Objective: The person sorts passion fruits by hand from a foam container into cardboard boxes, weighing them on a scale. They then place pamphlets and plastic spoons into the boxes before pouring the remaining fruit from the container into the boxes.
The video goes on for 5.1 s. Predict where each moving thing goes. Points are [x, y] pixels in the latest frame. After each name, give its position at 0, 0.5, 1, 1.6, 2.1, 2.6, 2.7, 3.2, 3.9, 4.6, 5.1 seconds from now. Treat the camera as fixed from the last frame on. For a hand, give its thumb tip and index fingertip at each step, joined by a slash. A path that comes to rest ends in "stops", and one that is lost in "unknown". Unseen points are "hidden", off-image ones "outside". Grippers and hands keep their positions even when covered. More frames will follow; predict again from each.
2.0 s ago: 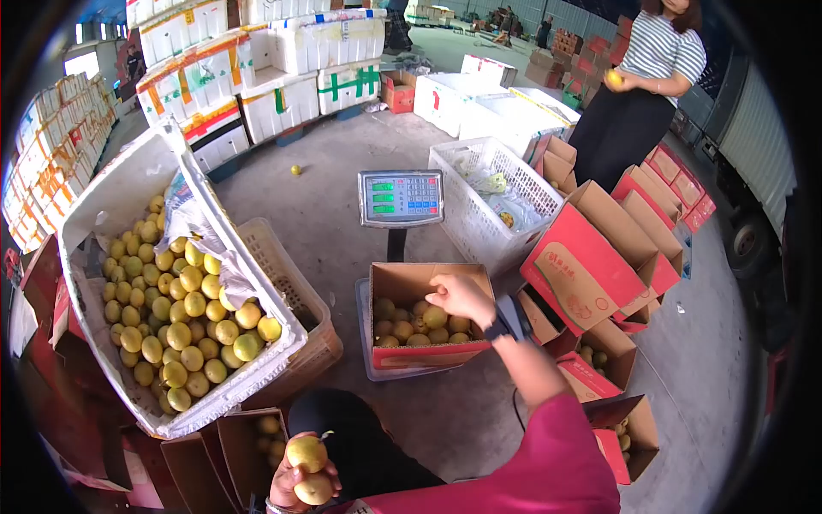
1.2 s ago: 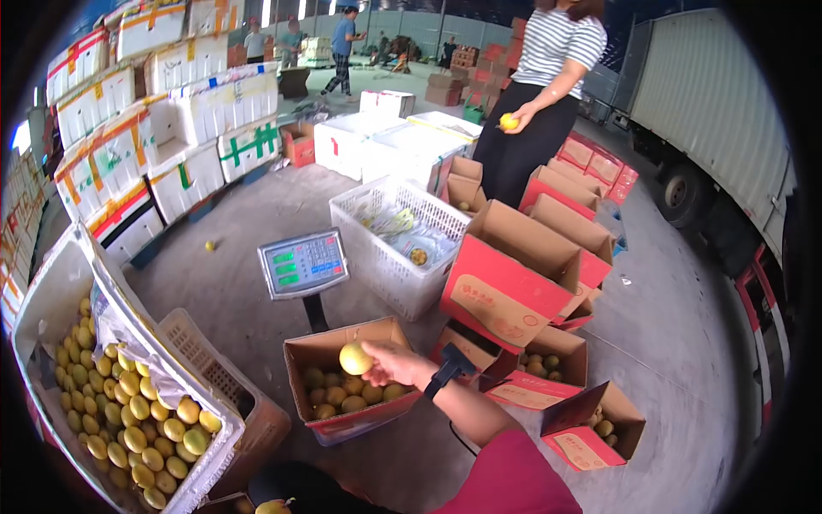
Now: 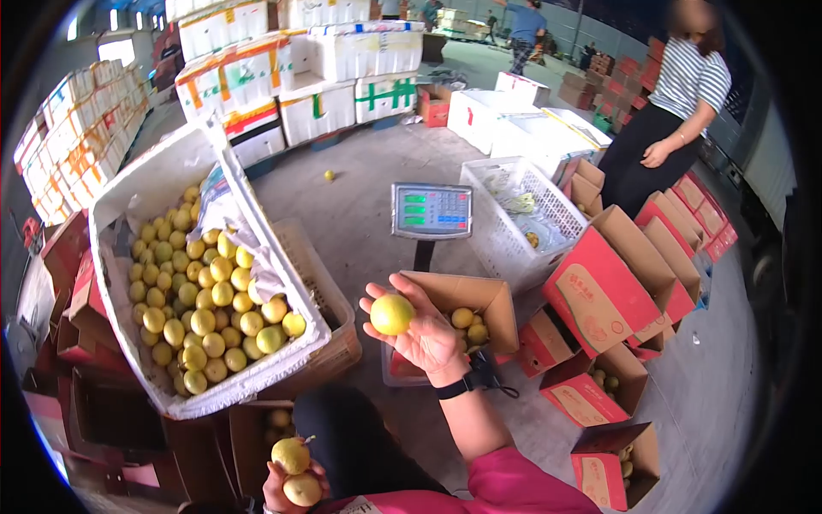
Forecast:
yellow passion fruit: [392, 314] [382, 380] [277, 463] [274, 438] [278, 465] [284, 496] [247, 491] outside hidden hidden hidden
pair of yellow passion fruits: [297, 472] [304, 472] [300, 483] [300, 457] [305, 485] outside [277, 511] outside hidden hidden hidden
red cardboard box of passion fruit: [462, 324] [462, 324] [462, 324] [462, 324] [484, 356] [581, 499] [582, 491] hidden hidden [590, 494] [590, 494]
red cardboard box of passion fruit: [263, 439] [263, 439] [263, 439] [263, 439] [263, 439] [263, 439] [263, 439] [263, 439] [346, 433] [448, 314] [445, 310]
nearly empty red cardboard box: [200, 456] [200, 456] [200, 456] [200, 456] [200, 456] [200, 456] [200, 456] [200, 456] [200, 456] [255, 459] [292, 439]
left hand: [263, 462]/[308, 453] [266, 460]/[310, 442] [245, 465]/[289, 448] [254, 445]/[288, 422] [331, 490]/[318, 446] outside/[294, 485] [231, 508]/[254, 485] outside [213, 495]/[205, 480] [293, 470]/[293, 473] [167, 429]/[161, 417]
right hand: [417, 317]/[396, 277] [404, 358]/[360, 369] [385, 404]/[375, 397] [474, 350]/[477, 346] [474, 387]/[483, 386] [594, 490]/[600, 485] [584, 484]/[588, 483] [282, 448]/[306, 441] [391, 455]/[386, 441] [453, 328]/[442, 332] [440, 329]/[430, 328]

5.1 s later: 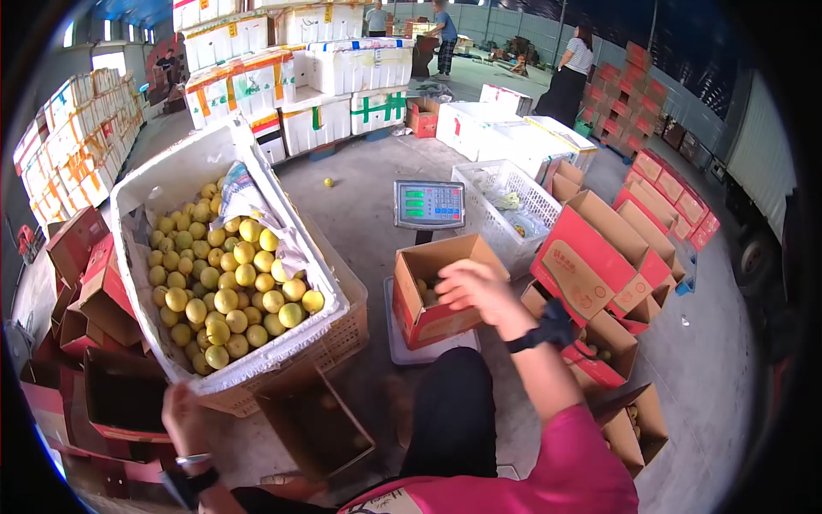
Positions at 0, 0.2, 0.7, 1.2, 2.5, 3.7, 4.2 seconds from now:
left hand: [192, 395]/[186, 384] [160, 382]/[152, 369] [233, 332]/[204, 316] [230, 336]/[201, 328] [237, 348]/[211, 317] [245, 337]/[225, 305] [243, 343]/[223, 306]
right hand: [452, 271]/[443, 274] [323, 295]/[321, 287] [265, 313]/[264, 301] [271, 307]/[262, 294] [503, 295]/[508, 290] [257, 319]/[243, 301] [387, 267]/[395, 246]

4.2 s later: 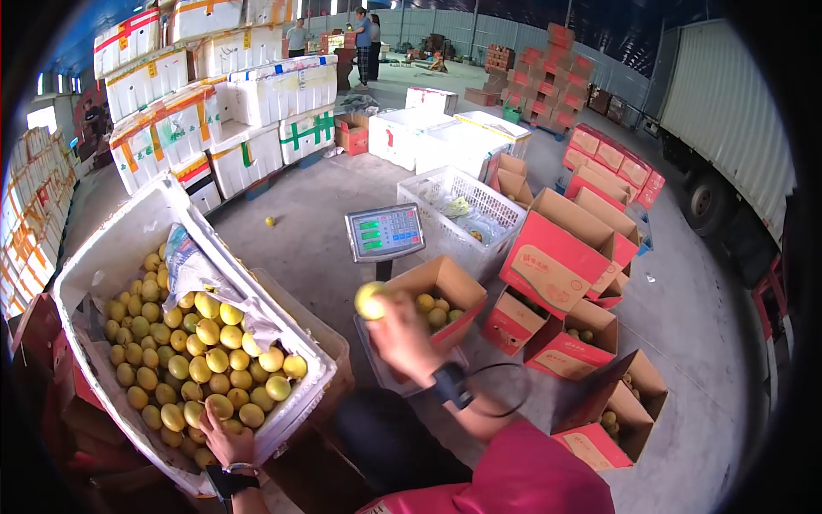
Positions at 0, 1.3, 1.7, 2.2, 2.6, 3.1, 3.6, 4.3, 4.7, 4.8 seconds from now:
red cardboard box of passion fruit: [434, 308] [493, 408] [567, 461] [565, 452] [633, 350] stops
left hand: [241, 432]/[207, 400] [235, 419]/[199, 397] [242, 450]/[213, 434] outside/[250, 497] outside/[210, 506] [228, 497]/[222, 482] outside/[274, 506] [305, 460]/[303, 446] [299, 467]/[300, 451] [304, 476]/[299, 456]
right hand: [376, 328]/[382, 306] [548, 410]/[555, 410] [577, 478]/[581, 476] outside/[606, 502] [653, 495]/[660, 488] outside outside [464, 478]/[467, 477] [456, 456]/[457, 454] [445, 434]/[445, 431]

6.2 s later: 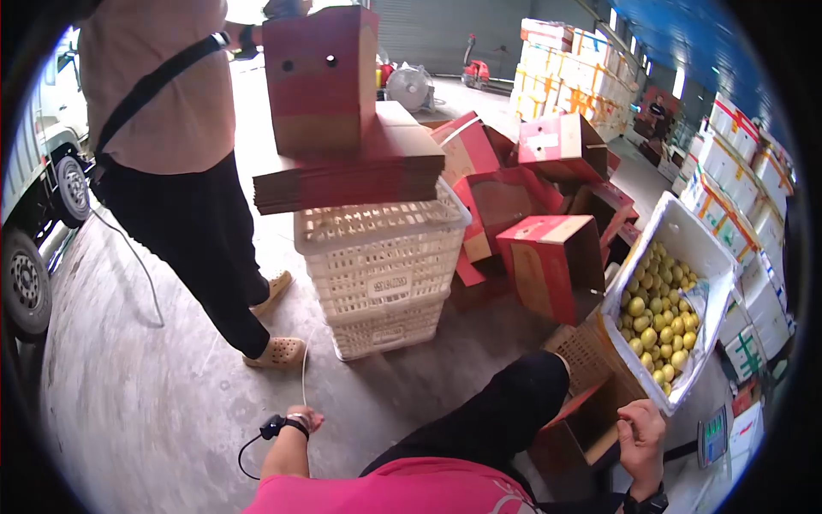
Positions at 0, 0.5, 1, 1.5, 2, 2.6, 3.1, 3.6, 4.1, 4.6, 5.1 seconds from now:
empty red cardboard box: [552, 266] [552, 266] [552, 266] [559, 273] [559, 371] [564, 390] [564, 390] [564, 390] [564, 390] [563, 401] [570, 392]
empty red cardboard box: hidden hidden [537, 213] [537, 213] [537, 213] [533, 252] [528, 282] [498, 364] [498, 364] [498, 364] [530, 346]
empty red cardboard box: hidden hidden hidden hidden [506, 258] [506, 258] [506, 258] [506, 258] [493, 261] [494, 300] [514, 280]
left hand: [306, 408]/[313, 409] [292, 312]/[294, 315] [582, 330]/[594, 310] [564, 295]/[562, 294] [586, 398]/[576, 398] [500, 241]/[508, 227] [508, 270]/[510, 260] [469, 281]/[460, 279] [484, 262]/[484, 254] [495, 335]/[491, 326] [524, 326]/[520, 320]
right hand: [621, 424]/[623, 417] [625, 443]/[626, 437] [653, 441]/[651, 442] [650, 405]/[648, 405] [636, 407]/[634, 407] [617, 412]/[616, 412] [618, 397]/[617, 396] [622, 396]/[627, 392] [583, 397]/[600, 401] [566, 434]/[582, 426] [567, 427]/[573, 424]

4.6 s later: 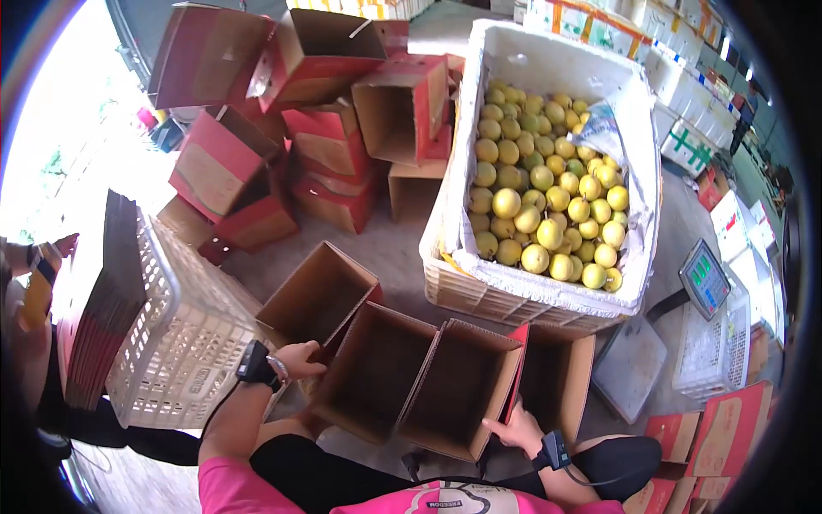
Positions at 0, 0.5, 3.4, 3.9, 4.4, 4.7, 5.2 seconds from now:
empty red cardboard box: [460, 389] [466, 370] [462, 347] stops
empty red cardboard box: [375, 371] [392, 328] [385, 309] stops
empty red cardboard box: [319, 302] [348, 247] stops
left hand: [323, 368]/[316, 355] [353, 332]/[346, 325] unknown

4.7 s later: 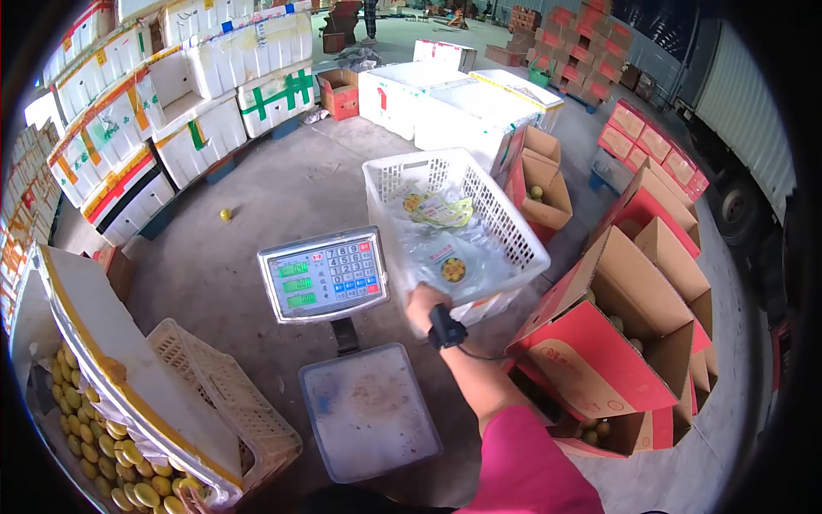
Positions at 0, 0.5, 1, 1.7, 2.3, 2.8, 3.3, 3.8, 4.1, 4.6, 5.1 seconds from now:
stack of printed pamphlets: [448, 262] [448, 262] [442, 251] [460, 243] hidden hidden hidden hidden hidden hidden hidden
right hand: [412, 303]/[422, 305] [438, 268]/[460, 250] [452, 252]/[456, 252] [477, 234]/[476, 244] unknown

